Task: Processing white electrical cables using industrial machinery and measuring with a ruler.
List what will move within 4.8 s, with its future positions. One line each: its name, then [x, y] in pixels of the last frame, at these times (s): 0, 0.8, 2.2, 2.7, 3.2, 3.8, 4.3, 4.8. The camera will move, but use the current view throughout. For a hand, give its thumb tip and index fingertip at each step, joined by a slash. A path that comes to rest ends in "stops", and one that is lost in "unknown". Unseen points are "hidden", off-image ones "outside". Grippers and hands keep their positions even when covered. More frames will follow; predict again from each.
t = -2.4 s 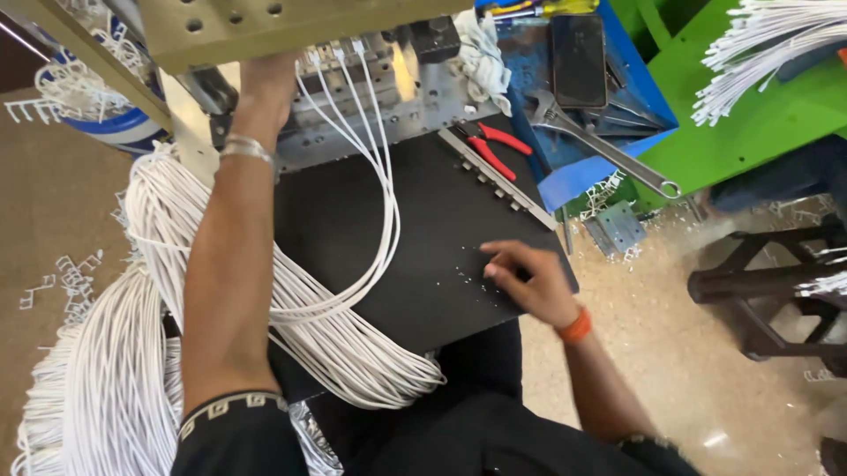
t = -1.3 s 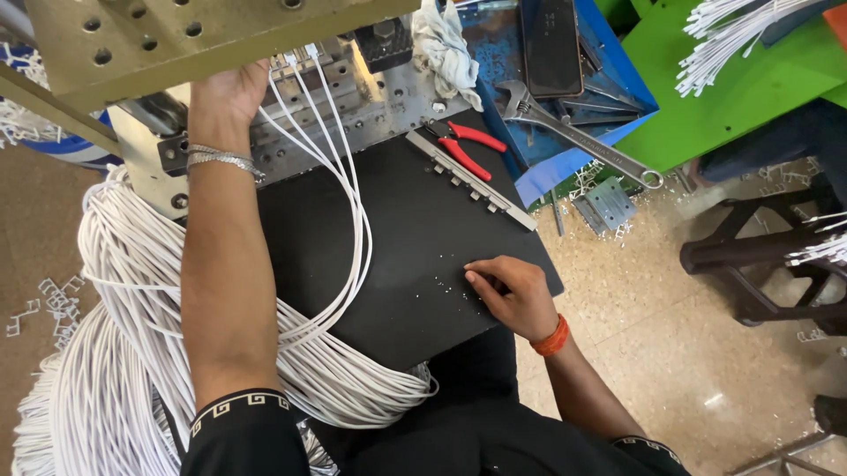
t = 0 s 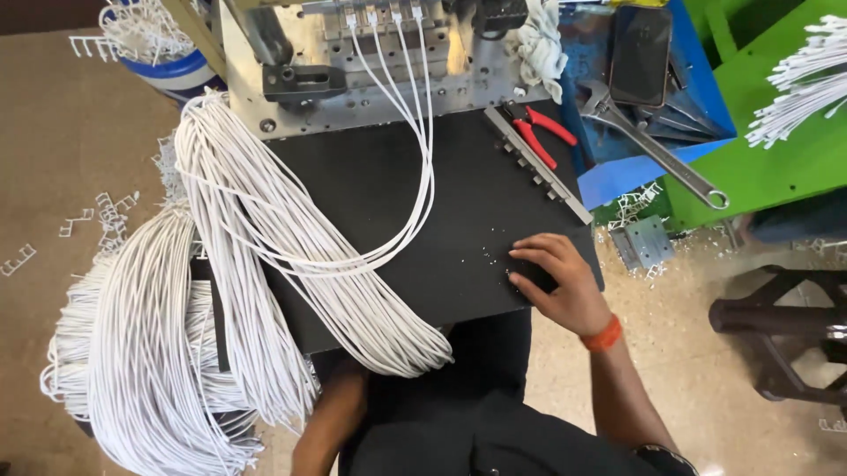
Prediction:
slotted metal jig bar: [537, 164] [537, 164] [512, 198] [513, 197] [510, 200] stops
bunch of four white cables: hidden hidden hidden [329, 337] [318, 334] [375, 381] [464, 338] [520, 290]
left hand: [360, 373]/[364, 356] [344, 371]/[361, 343] [349, 344]/[341, 322] [360, 353]/[361, 373] [336, 340]/[338, 347] [405, 397]/[424, 410] [465, 353]/[491, 336] [511, 318]/[505, 308]
right hand: [516, 273]/[521, 253] [544, 259]/[556, 222] [538, 234]/[542, 217] [538, 233]/[542, 216] [534, 238]/[539, 219] [534, 239]/[541, 221] [516, 378]/[505, 370] [589, 284]/[592, 271]

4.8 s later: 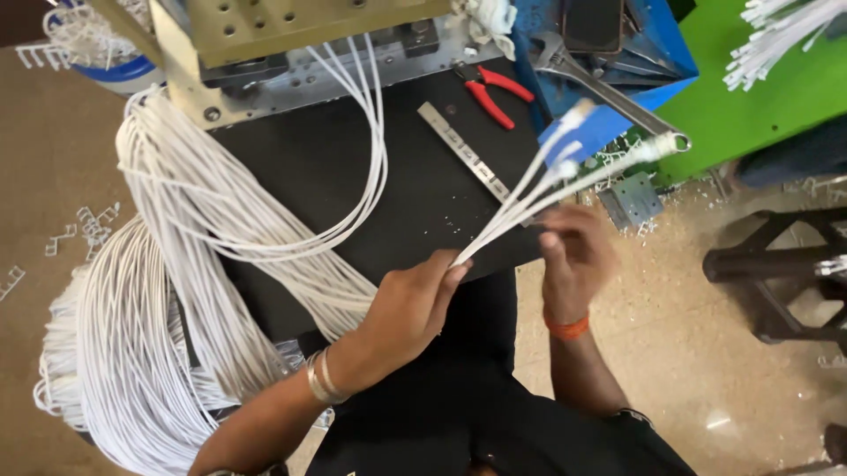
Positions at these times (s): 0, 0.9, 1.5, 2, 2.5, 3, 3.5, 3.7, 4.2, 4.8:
slotted metal jig bar: [474, 163] [485, 163] [492, 172] [490, 175] [494, 179] [475, 154] stops
bunch of four white cables: [476, 246] [502, 276] [504, 282] [506, 286] [504, 283] [481, 321] [466, 354] [470, 342] [435, 371] [463, 287]
left hand: [468, 275]/[463, 266] [456, 96]/[463, 91] [456, 128]/[452, 130] [458, 131]/[457, 132] [494, 168]/[474, 153] [438, 116]/[449, 113] [473, 290]/[486, 268] [265, 191]/[267, 158] [367, 320]/[380, 259] [443, 358]/[451, 347]
right hand: [546, 234]/[550, 221] [540, 205]/[517, 220] [538, 226]/[522, 239] [540, 227]/[524, 236] [536, 227]/[518, 226] [567, 235]/[530, 266] [668, 309]/[605, 338] [673, 289]/[616, 323] [615, 318]/[566, 350] [665, 207]/[607, 225]

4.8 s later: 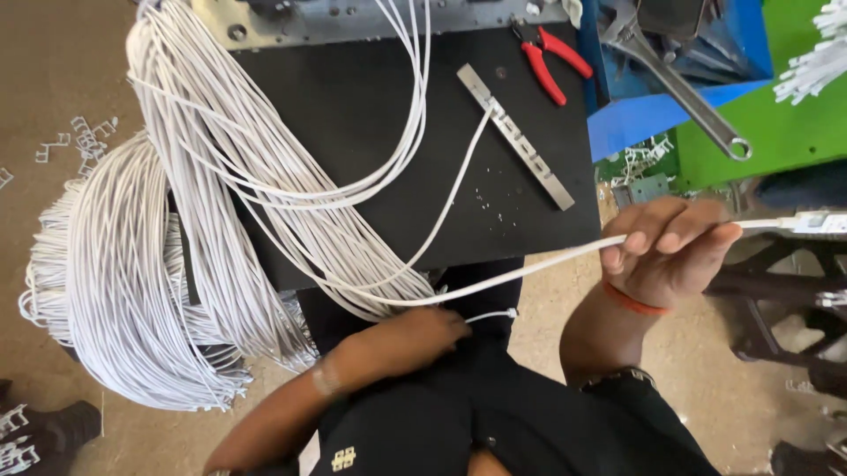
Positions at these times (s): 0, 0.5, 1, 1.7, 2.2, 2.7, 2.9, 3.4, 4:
left hand: [454, 345]/[464, 336] [346, 292]/[343, 289] [289, 303]/[297, 310] [265, 343]/[265, 324] [337, 300]/[342, 292] [341, 307]/[342, 307] [354, 309]/[352, 298] [349, 298]/[347, 304] [358, 310]/[351, 320]
right hand: [737, 236]/[670, 244] [700, 199]/[641, 208] [706, 195]/[646, 205] [697, 183]/[642, 195] [691, 187]/[636, 200] [690, 191]/[635, 205] [689, 190]/[634, 205] [680, 193]/[626, 207] [672, 193]/[622, 208]

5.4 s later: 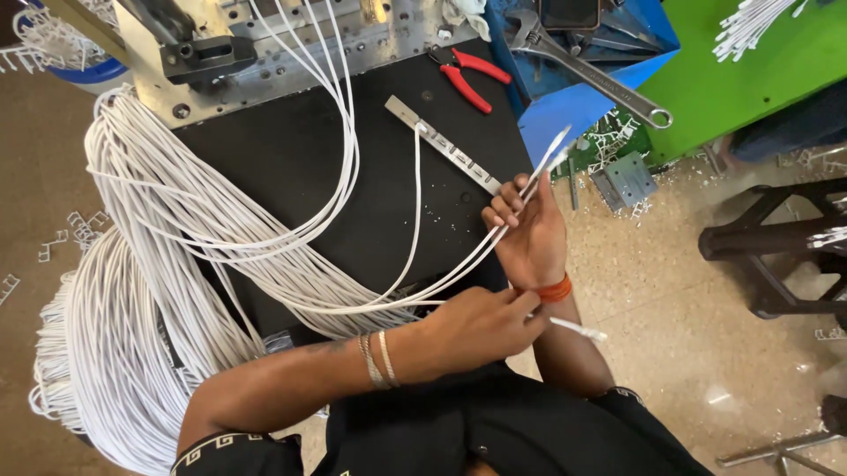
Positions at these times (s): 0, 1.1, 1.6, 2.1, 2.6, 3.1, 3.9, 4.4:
slotted metal jig bar: [450, 149] [458, 136] [462, 142] [469, 139] [471, 144] [476, 145] [483, 156] [438, 114]
bunch of four white cables: [447, 280] [467, 265] [466, 262] [413, 252] [403, 255] [403, 252] [423, 250] [414, 253]
left hand: [522, 328]/[539, 304] [423, 113]/[427, 112] [455, 126]/[446, 122] [456, 115]/[456, 110] [447, 133]/[443, 135] [448, 138]/[443, 140] [482, 144]/[482, 132] [479, 159]/[477, 155]
right hand: [548, 173]/[525, 189] [515, 169]/[492, 193] [500, 179]/[484, 167] [527, 172]/[489, 182] [524, 173]/[489, 187] [525, 173]/[491, 188] [493, 190]/[478, 192] [493, 187]/[479, 192]

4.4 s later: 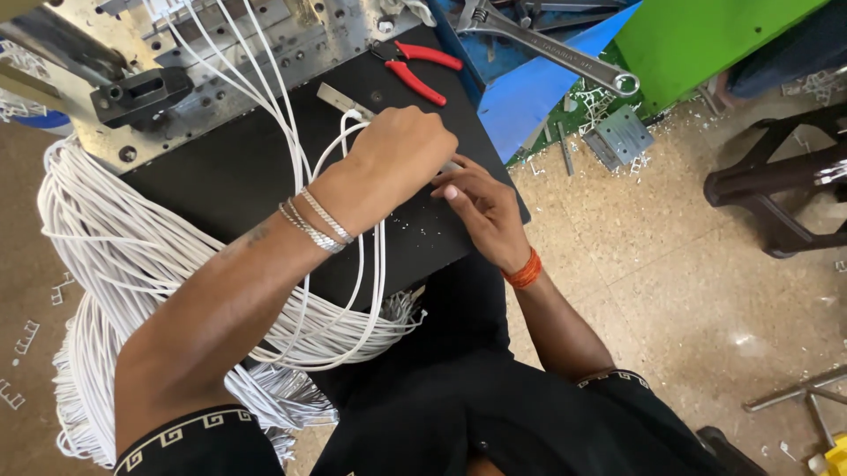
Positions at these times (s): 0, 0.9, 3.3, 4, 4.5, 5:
slotted metal jig bar: [376, 122] [388, 143] [368, 143] [368, 143] [365, 137] [383, 108]
slotted metal jig bar: hidden hidden hidden [348, 67] [360, 99] [360, 99]
bunch of four white cables: [299, 165] [299, 165] [275, 185] outside [253, 407] hidden
bunch of four white cables: [375, 271] [374, 250] [374, 250] [374, 250] [366, 255] [359, 253]
left hand: [432, 159]/[430, 156] [211, 22]/[208, 9] [211, 89]/[249, 103] outside [162, 461]/[193, 446] [329, 271]/[365, 253]
right hand: [448, 189]/[437, 195] [432, 194]/[437, 175] unknown

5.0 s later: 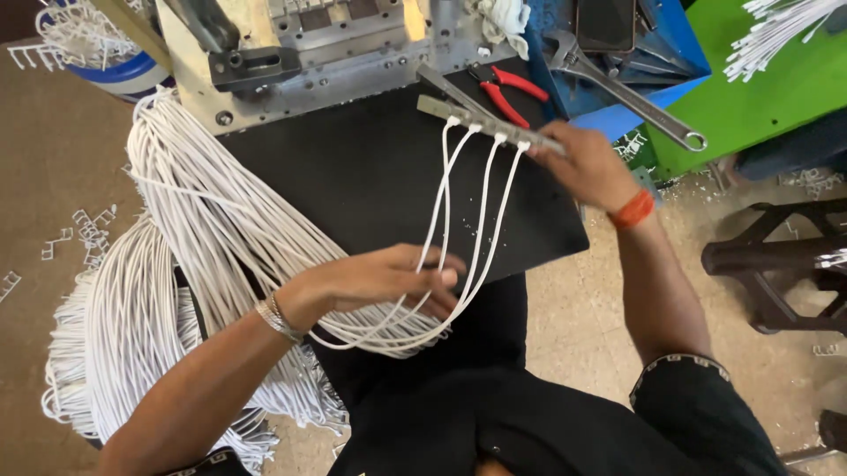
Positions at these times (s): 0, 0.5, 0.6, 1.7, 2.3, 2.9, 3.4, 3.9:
slotted metal jig bar: [492, 127] outside hidden hidden hidden outside outside [356, 0]
bunch of four white cables: [457, 251] [387, 174] [386, 165] [392, 175] [405, 178] [397, 178] [387, 182] [389, 186]
left hand: [445, 260]/[455, 253] [385, 141]/[394, 185] [379, 121]/[390, 160] [331, 31]/[319, 4] [327, 39]/[305, 10] [341, 43]/[324, 0] [359, 28]/outside [345, 24]/[345, 13]
right hand: [532, 151]/[536, 141] outside outside outside outside [395, 11]/outside [519, 229]/[518, 219] [522, 228]/[521, 222]

